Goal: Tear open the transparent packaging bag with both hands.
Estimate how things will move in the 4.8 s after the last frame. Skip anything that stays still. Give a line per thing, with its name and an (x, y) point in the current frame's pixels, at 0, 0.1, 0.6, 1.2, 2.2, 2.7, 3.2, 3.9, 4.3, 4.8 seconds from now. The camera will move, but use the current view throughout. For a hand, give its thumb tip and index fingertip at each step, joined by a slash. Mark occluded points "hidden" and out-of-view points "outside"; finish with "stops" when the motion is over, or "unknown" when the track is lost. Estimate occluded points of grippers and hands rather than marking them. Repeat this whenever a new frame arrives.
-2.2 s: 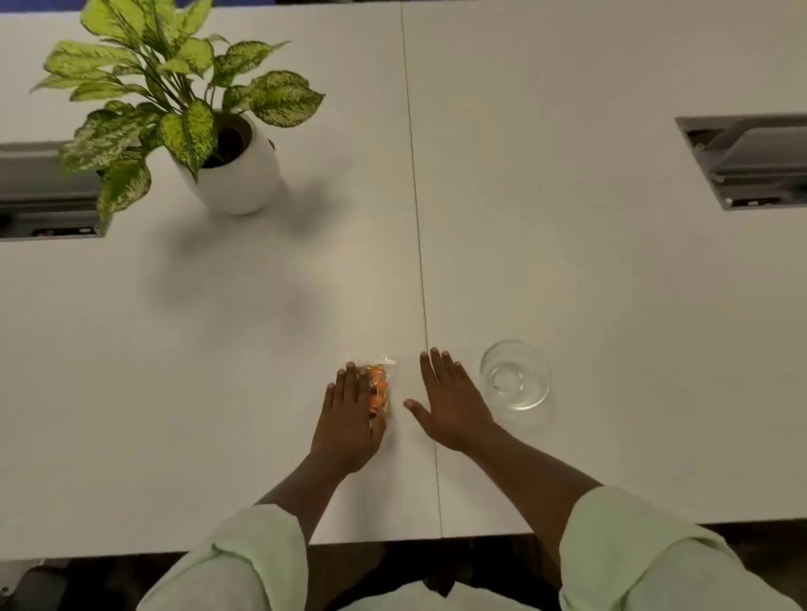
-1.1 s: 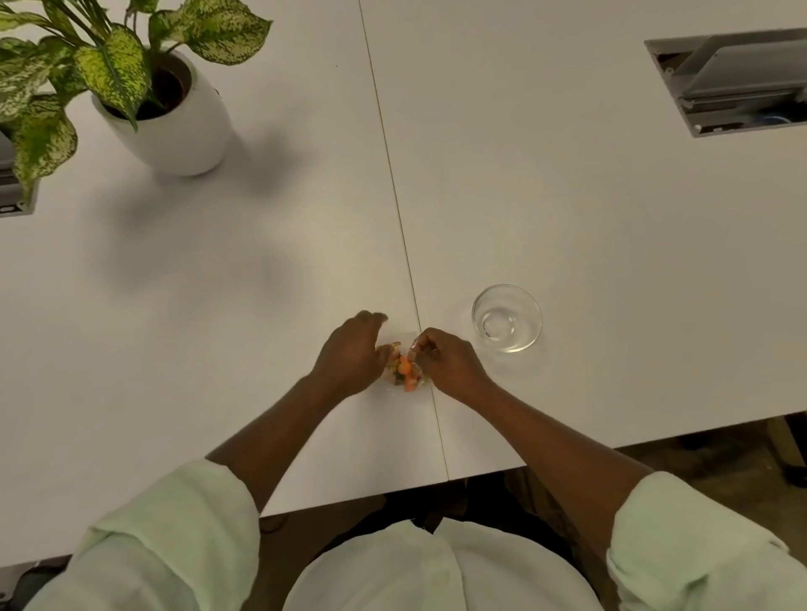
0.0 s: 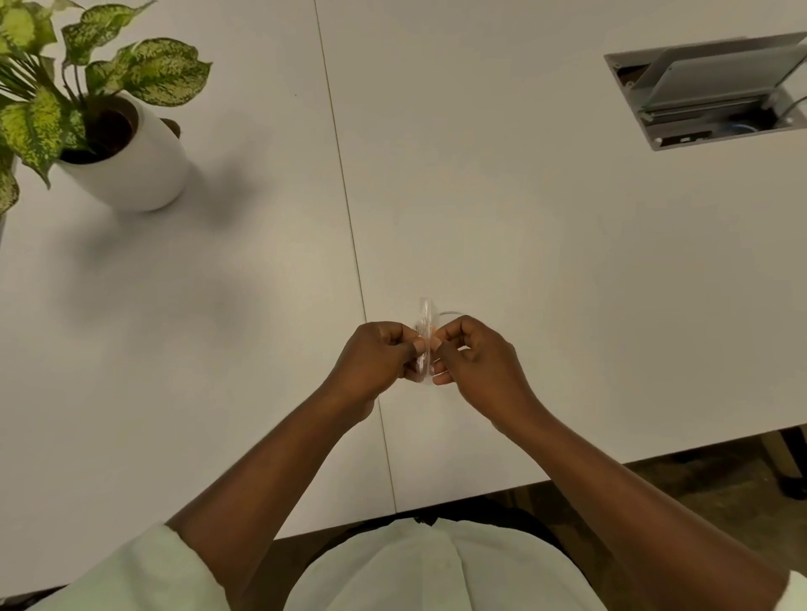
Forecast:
transparent plastic bag: (426, 345) (435, 335) (454, 302) (444, 303) (451, 295) (449, 294) (453, 295) (455, 294) (458, 296) (456, 304)
left hand: (423, 341)/(427, 353) (429, 333)/(435, 345) (454, 306)/(453, 311) (438, 305)/(442, 312) (445, 285)/(448, 311) (448, 271)/(456, 299) (446, 288)/(461, 304) (453, 279)/(461, 309) (456, 283)/(463, 312) (444, 287)/(458, 312)
right hand: (436, 338)/(438, 344) (448, 328)/(444, 335) (459, 281)/(454, 309) (434, 284)/(449, 310) (457, 280)/(451, 295) (452, 266)/(452, 303) (440, 266)/(442, 314) (456, 271)/(447, 302) (459, 275)/(452, 303) (459, 280)/(460, 314)

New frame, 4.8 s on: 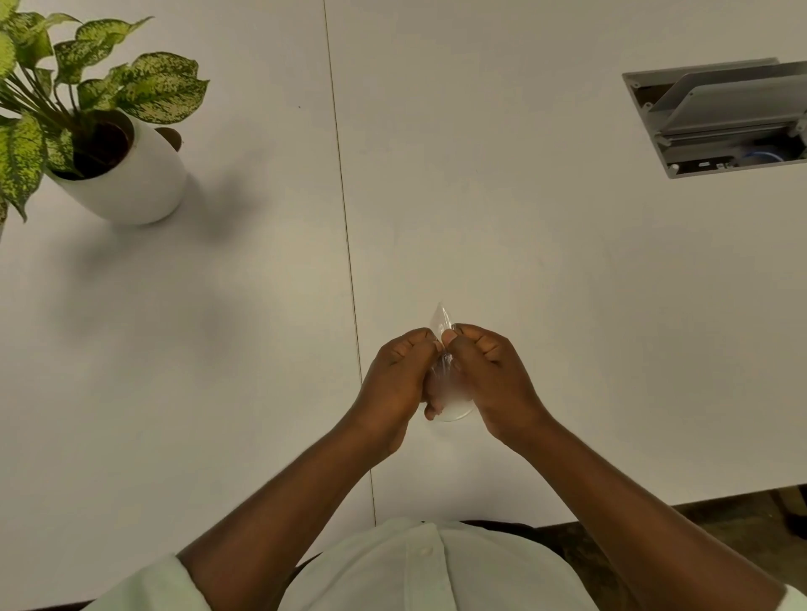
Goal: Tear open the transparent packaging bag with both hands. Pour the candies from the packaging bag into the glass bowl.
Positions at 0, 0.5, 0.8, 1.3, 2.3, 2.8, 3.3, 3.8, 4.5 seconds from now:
transparent plastic bag: (444, 359) (443, 350) (450, 363) (428, 377) (412, 398) (413, 392) stops
orange and dark wrapped candies: hidden (441, 341) (449, 353) (434, 370) (408, 398) (410, 390) (414, 383) stops
left hand: (432, 339)/(445, 366) (436, 333)/(434, 365) (443, 353)/(428, 376) (420, 360)/(415, 383) (375, 401)/(386, 400) (367, 379)/(377, 383) (371, 379)/(375, 383) (367, 372)/(374, 377) (367, 380)/(374, 384)
right hand: (448, 333)/(447, 369) (456, 331)/(456, 363) (453, 353)/(462, 375) (434, 394)/(441, 368) (447, 380)/(434, 396) (449, 384)/(431, 398) (450, 383)/(431, 396) (446, 383)/(430, 394) (448, 389)/(432, 403)

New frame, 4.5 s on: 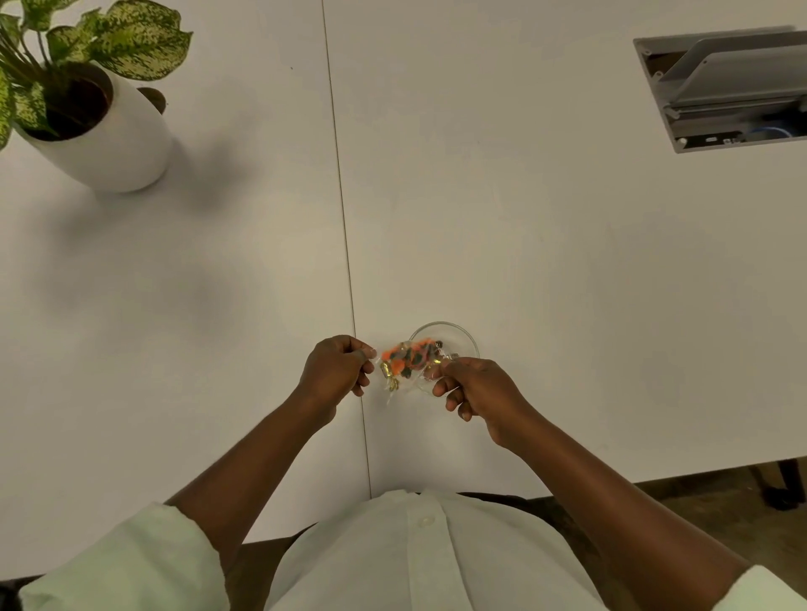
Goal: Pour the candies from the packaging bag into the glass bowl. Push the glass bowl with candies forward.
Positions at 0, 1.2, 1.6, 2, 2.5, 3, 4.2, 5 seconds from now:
transparent plastic bag: (411, 363) (412, 367) (411, 368) (403, 367) (406, 369) (406, 367) (337, 382) (325, 395)
orange and dark wrapped candies: (411, 359) (415, 362) (416, 363) (421, 360) (429, 361) (439, 352) hidden (436, 360)
left hand: (363, 355)/(371, 359) (359, 361)/(368, 365) (360, 364)/(368, 367) (352, 362)/(363, 363) (355, 365)/(365, 367) (357, 361)/(366, 362) (323, 399)/(326, 403) (389, 363)/(366, 347)
right hand: (445, 364)/(429, 378) (445, 365)/(429, 375) (447, 368)/(431, 374) (446, 365)/(432, 374) (449, 367)/(436, 376) (450, 366)/(439, 378) (405, 352)/(398, 341) (472, 344)/(490, 326)

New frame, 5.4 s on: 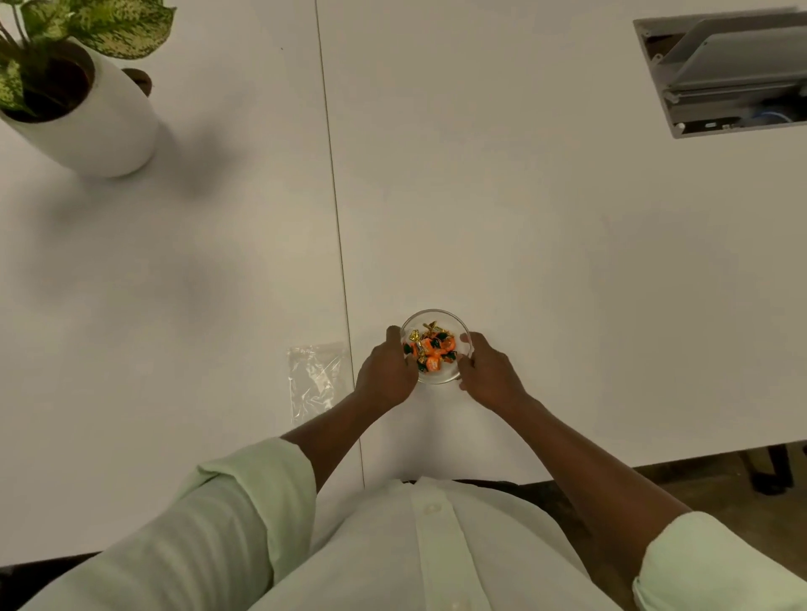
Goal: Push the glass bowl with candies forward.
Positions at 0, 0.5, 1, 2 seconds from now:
small glass bowl: (435, 346) (425, 256) (412, 124) (396, 86)
orange and dark wrapped candies: (431, 348) (421, 263) (409, 137) (397, 99)
left hand: (413, 353)/(401, 336) (396, 268)/(386, 248) (384, 141)/(376, 128) (374, 100)/(369, 98)
right hand: (462, 356)/(463, 339) (455, 267)/(457, 255) (444, 141)/(445, 134) (423, 97)/(423, 99)

